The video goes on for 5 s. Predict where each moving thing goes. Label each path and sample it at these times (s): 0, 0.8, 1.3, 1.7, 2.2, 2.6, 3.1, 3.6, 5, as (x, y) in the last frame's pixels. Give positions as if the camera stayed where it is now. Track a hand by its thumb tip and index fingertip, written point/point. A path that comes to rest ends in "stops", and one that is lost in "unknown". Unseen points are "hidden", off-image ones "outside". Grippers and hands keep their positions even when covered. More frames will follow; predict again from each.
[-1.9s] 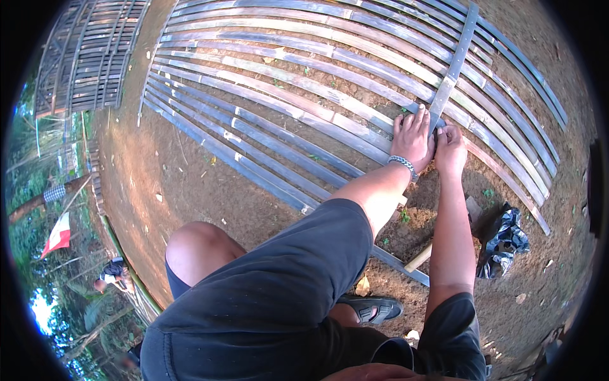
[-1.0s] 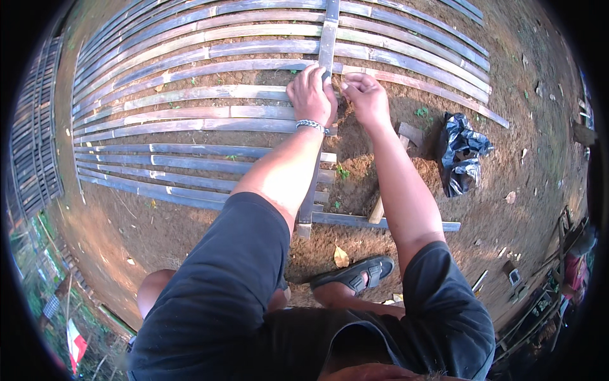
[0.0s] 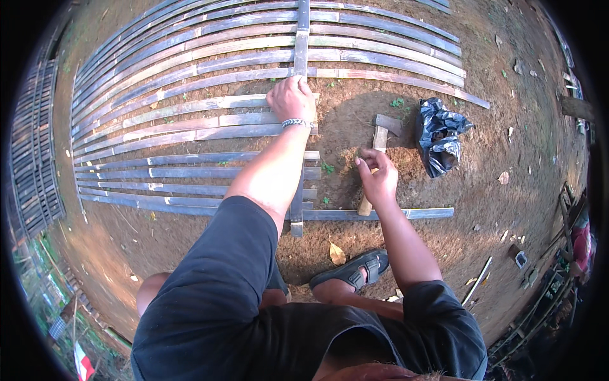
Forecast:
hatchet with wooden handle: (380, 146) (380, 146) (379, 151) (371, 139) (339, 89) (324, 79) (322, 78) (323, 74) (337, 92)
right hand: (357, 161)/(364, 153) (356, 178)/(362, 171) (363, 186)/(383, 175) (361, 180)/(369, 170) (353, 137)/(360, 113) (344, 118)/(346, 93) (345, 117)/(346, 94) (344, 116)/(344, 87) (349, 135)/(355, 113)

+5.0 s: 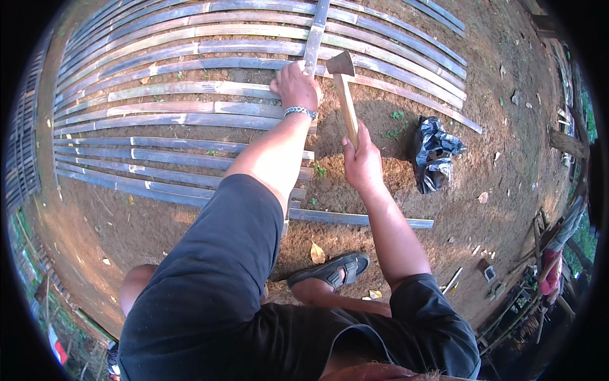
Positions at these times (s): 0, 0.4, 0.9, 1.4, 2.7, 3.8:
hatchet with wooden handle: (345, 98) (341, 89) (348, 80) (365, 86) (330, 93) (425, 113)
left hand: (306, 77)/(299, 65) (299, 78)/(283, 60) (301, 82)/(287, 63) stops
right hand: (347, 141)/(357, 119) (345, 133)/(354, 111) (349, 120)/(358, 96) (351, 120)/(363, 97) (343, 126)/(352, 109) (353, 118)/(362, 108)

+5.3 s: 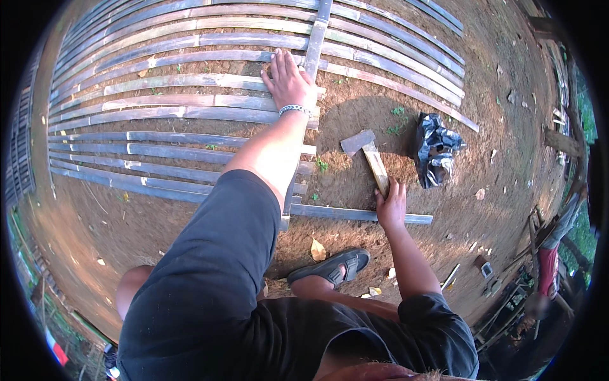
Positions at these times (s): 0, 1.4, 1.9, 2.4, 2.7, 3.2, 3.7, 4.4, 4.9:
short pinkish bamboo slat: (406, 90) (413, 106) (413, 106) (411, 103) (409, 101) stops
long pale greenish bamboo slat: (173, 82) (180, 78) (180, 73) (179, 72) (178, 72) (177, 72) (184, 74) stops
left hand: (302, 70)/(286, 51) (286, 90)/(293, 78) (286, 85)/(293, 72) (287, 84)/(295, 71) (288, 83)/(295, 70) (288, 83)/(293, 69) (280, 100)/(278, 79) (304, 92)/(286, 73) (302, 98)/(286, 77)
right hand: (378, 192)/(391, 176) (382, 98)/(370, 89) (381, 98)/(368, 89) (378, 93)/(365, 83) (377, 93)/(364, 83) (374, 92)/(365, 82) (374, 97)/(370, 82) (367, 96)/(368, 87) (356, 128)/(363, 109)

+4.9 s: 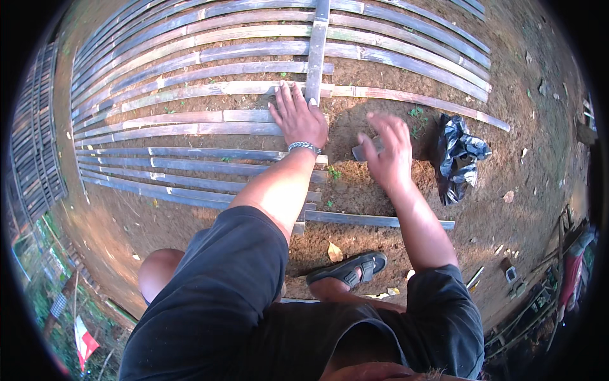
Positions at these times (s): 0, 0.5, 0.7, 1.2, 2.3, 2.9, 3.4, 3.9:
small metal nail: hidden hidden hidden hidden (441, 146) (335, 103) (339, 129) (321, 108)
left hand: (311, 103)/(291, 83) (309, 101)/(290, 81) (310, 102)/(290, 82) (310, 101)/(291, 81) (310, 101)/(292, 82) (316, 104)/(300, 85) (340, 134)/(334, 125) (321, 110)/(319, 105)
right hand: (365, 136)/(371, 116) (459, 167)/(456, 166) (455, 155)/(452, 155) (450, 151)/(453, 149) (445, 145)/(447, 141) (333, 104)/(334, 104) (342, 130)/(338, 129) (355, 133)/(357, 122)

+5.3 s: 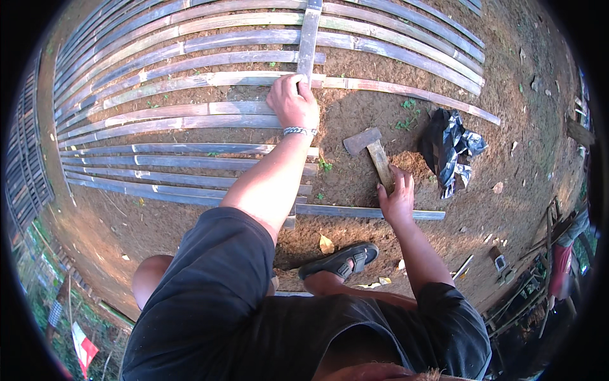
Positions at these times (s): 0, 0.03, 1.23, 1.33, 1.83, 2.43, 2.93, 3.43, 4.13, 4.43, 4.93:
hatchet with wooden handle: (380, 162) (379, 162) (342, 106) (336, 100) (335, 97) (333, 98) (339, 98) (347, 103) (348, 106) (343, 103) (333, 99)
left hand: (305, 82)/(301, 78) (304, 82)/(301, 78) (307, 82)/(303, 77) (306, 81)/(303, 78) (307, 82)/(303, 77) (306, 82)/(304, 81) (305, 81)/(305, 81) (301, 84)/(295, 75) (296, 92)/(273, 73) (297, 95)/(277, 75) (299, 95)/(278, 75)
right hand: (382, 186)/(392, 165) (382, 187)/(392, 165) (356, 150)/(361, 126) (353, 143)/(356, 116) (354, 137)/(356, 113) (351, 137)/(356, 114) (350, 137)/(354, 113) (353, 145)/(361, 125) (355, 148)/(363, 125) (351, 141)/(356, 117) (354, 136)/(358, 113)

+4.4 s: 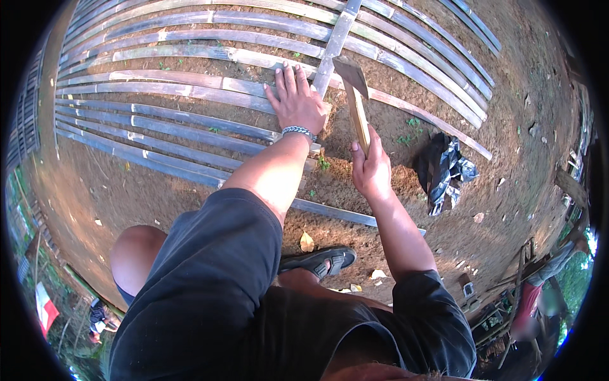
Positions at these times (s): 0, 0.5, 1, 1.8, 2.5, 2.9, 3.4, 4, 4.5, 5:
hatchet with wooden handle: (356, 107) (346, 101) (361, 101) (375, 102) (366, 98) (367, 101) (374, 116) (389, 177) (389, 183) (389, 183)
left hand: (311, 90)/(297, 66) (313, 91)/(298, 66) (314, 91)/(298, 66) (314, 90)/(299, 64) (315, 89)/(301, 64) (315, 94)/(301, 69) (316, 91)/(301, 66) (317, 90)/(300, 64) (282, 91)/(286, 76) (286, 94)/(292, 82)
right hand: (355, 145)/(364, 123) (358, 141)/(366, 120) (359, 139)/(369, 120) (360, 134)/(370, 122) (355, 134)/(366, 123) (354, 138)/(365, 128) (353, 139)/(364, 130) (393, 202)/(406, 189) (332, 117)/(339, 108) (330, 103)/(334, 98)

